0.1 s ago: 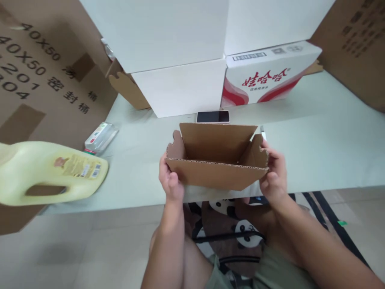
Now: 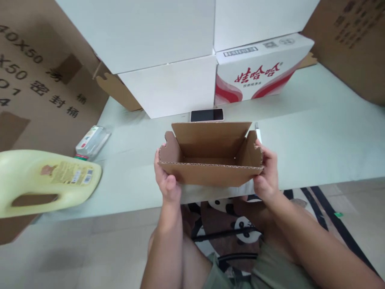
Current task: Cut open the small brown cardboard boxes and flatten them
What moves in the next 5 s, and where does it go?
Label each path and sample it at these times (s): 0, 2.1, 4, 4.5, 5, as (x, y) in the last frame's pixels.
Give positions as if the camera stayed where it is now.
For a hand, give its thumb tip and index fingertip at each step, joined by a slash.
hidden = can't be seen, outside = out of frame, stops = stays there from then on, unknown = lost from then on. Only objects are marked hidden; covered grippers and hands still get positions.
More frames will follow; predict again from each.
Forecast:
small brown cardboard box: (211, 156) (220, 163) (236, 143) (231, 146) (230, 151)
left hand: (170, 177)/(160, 149) (192, 168)/(170, 142) unknown
right hand: (254, 177)/(254, 147) (253, 166)/(254, 144) (254, 196)/(266, 168) (251, 175)/(243, 169) (262, 151)/(257, 144)

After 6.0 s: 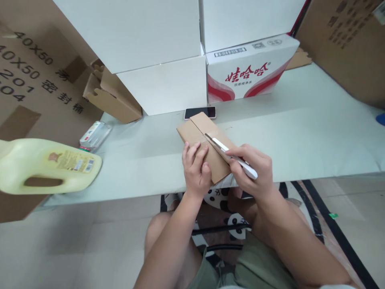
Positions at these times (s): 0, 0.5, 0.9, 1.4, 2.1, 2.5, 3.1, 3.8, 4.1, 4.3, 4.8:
small brown cardboard box: (206, 144) (206, 144) (206, 143) (208, 143) (206, 144) (208, 147) (199, 136) (203, 137) (205, 138) (207, 139) (207, 167)
white utility knife: (232, 157) (231, 155) (232, 157) (236, 161) (229, 164) (259, 180) (252, 136) (258, 132) stops
left hand: (205, 162)/(208, 147) (205, 162)/(208, 147) (204, 162)/(208, 147) (205, 161)/(209, 147) (205, 161)/(208, 147) (203, 162)/(206, 148) (159, 150)/(169, 142) (181, 158)/(169, 141) (183, 155)/(171, 145) (184, 158)/(177, 154) (173, 157)/(170, 155)
right hand: (231, 159)/(224, 160) (229, 161)/(221, 161) (226, 161)/(218, 160) (225, 164)/(220, 165) (222, 166)/(218, 168) (245, 171)/(242, 177) (234, 154)/(232, 146) (217, 155)/(222, 140) (231, 147)/(234, 145) (242, 142)/(235, 144) (264, 148)/(252, 149)

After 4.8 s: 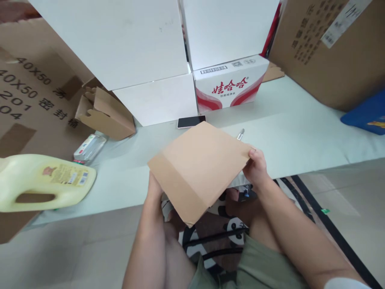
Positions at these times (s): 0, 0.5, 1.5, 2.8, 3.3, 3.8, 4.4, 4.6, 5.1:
small brown cardboard box: (200, 170) (195, 162) (190, 142) (209, 139) (205, 144) (209, 159) (204, 160) (194, 147) (193, 145)
left hand: (168, 164)/(165, 162) (163, 158)/(162, 158) (167, 156)/(165, 154) (186, 165)/(182, 152) unknown
right hand: (246, 149)/(238, 151) (237, 148)/(235, 148) (218, 155)/(221, 135) (230, 145)/(235, 139) (239, 146)/(237, 140) unknown

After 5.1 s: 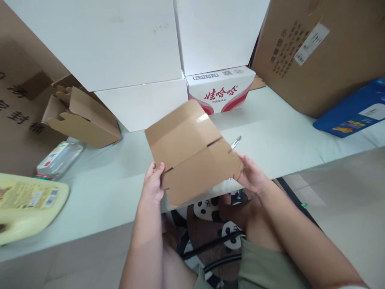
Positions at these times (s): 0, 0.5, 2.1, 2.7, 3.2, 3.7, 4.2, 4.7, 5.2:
small brown cardboard box: (81, 119) (81, 119) (62, 124) (175, 169) (193, 157) (194, 160) (195, 158) (183, 154) (186, 145)
left hand: (171, 162)/(165, 163) (187, 165)/(185, 164) (120, 180)/(121, 174) (113, 181)/(128, 165) (159, 163)/(164, 154) (166, 166)/(154, 150) (167, 162)/(172, 156) (146, 161)/(149, 155) unknown

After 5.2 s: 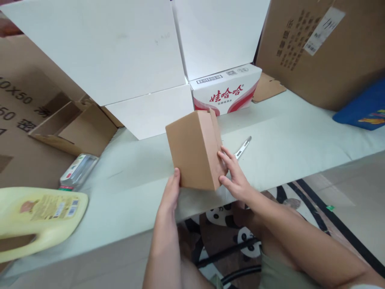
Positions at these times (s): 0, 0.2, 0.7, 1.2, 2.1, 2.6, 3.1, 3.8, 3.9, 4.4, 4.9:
small brown cardboard box: (194, 150) (207, 155) (193, 163) (195, 165) (193, 163) (196, 163) (191, 162) (197, 151) (195, 153) (201, 156) (204, 177)
white utility knife: (243, 148) (243, 148) (243, 148) (238, 149) (237, 184) (229, 192) (230, 158) (230, 136) stops
right hand: (218, 178)/(216, 152) (227, 172)/(219, 157) (217, 176)/(206, 166) (234, 156)/(235, 158) (247, 213)/(239, 206) (236, 216)/(232, 215) unknown

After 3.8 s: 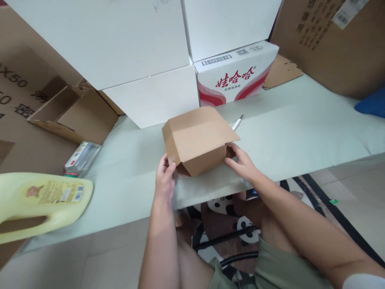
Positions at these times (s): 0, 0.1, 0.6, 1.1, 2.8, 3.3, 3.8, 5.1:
small brown cardboard box: (200, 140) (198, 143) (205, 146) (207, 168) hidden hidden hidden hidden
small brown cardboard box: (75, 116) (75, 116) (75, 116) (75, 116) (75, 116) (75, 116) (75, 116) (40, 126)
left hand: (174, 162)/(171, 152) (170, 161)/(166, 152) (176, 162)/(177, 161) (174, 164)/(171, 167) (159, 155)/(166, 155) (155, 156)/(164, 159) (149, 157)/(158, 160) (95, 194)/(103, 194)
right hand: (224, 158)/(221, 147) (223, 157)/(225, 146) (240, 141)/(240, 149) (258, 147)/(253, 149) (292, 98)/(294, 104) unknown

